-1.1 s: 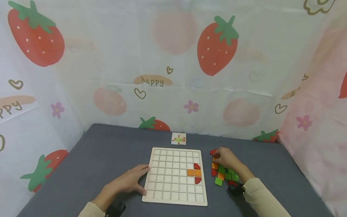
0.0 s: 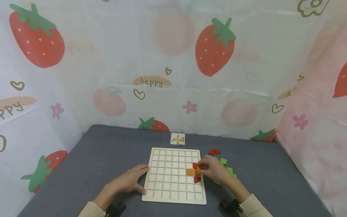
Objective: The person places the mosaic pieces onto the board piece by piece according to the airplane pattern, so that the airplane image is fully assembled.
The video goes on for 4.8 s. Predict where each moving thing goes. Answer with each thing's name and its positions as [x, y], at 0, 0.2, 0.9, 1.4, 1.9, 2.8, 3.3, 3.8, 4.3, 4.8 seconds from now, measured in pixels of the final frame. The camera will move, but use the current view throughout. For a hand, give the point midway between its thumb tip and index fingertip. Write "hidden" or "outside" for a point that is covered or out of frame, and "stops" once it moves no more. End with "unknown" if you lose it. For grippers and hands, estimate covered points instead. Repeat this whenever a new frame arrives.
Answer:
orange square tile: [199, 169] [196, 171] [191, 176] [190, 177] stops
right hand: [194, 165] [191, 168] [185, 174] [184, 175] [184, 175] [187, 171] [202, 161] [211, 156] [216, 158] [216, 158]

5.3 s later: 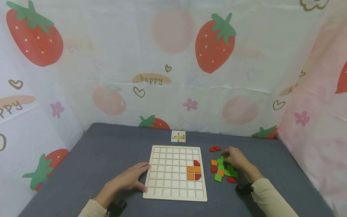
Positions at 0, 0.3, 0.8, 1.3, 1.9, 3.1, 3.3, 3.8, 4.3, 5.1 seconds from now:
green square tile: [224, 157] [224, 157] [221, 156] [214, 156] [205, 158] [188, 164] [186, 166] [184, 168] stops
right hand: [217, 155] [217, 155] [214, 154] [209, 153] [200, 155] [184, 161] [182, 162] [179, 164] stops

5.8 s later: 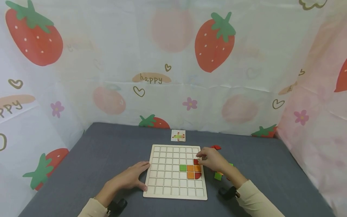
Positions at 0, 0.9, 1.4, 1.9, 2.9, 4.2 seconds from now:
green square tile: [220, 160] [220, 160] [220, 160] [220, 160] [220, 158] [199, 163]
right hand: [194, 156] [210, 156] [211, 156] [212, 156] [212, 156] [193, 161]

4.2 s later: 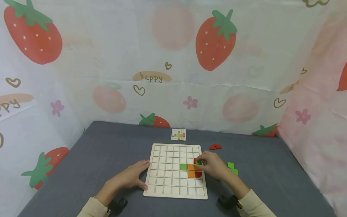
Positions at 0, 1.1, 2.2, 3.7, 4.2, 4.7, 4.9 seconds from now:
green square tile: [199, 163] [186, 169] [183, 173] stops
right hand: [193, 160] [181, 166] [178, 169] [196, 163] [211, 161] [221, 163] [224, 165]

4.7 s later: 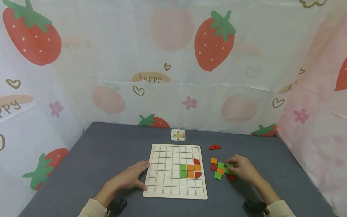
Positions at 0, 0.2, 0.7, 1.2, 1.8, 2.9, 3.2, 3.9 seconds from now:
green square tile: hidden hidden [234, 171] [235, 170] [234, 171] [221, 167] [214, 164] [201, 160]
right hand: [220, 163] [223, 165] [225, 168] [225, 169] [225, 169] [214, 164] [208, 161] [196, 157]

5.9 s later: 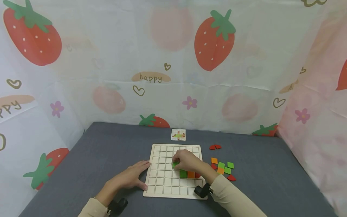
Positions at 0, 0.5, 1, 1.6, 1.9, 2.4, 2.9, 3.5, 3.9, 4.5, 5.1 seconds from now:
right hand: [172, 163] [172, 163] [172, 163] [173, 161] [180, 158] [198, 155] [213, 157] [222, 161] stops

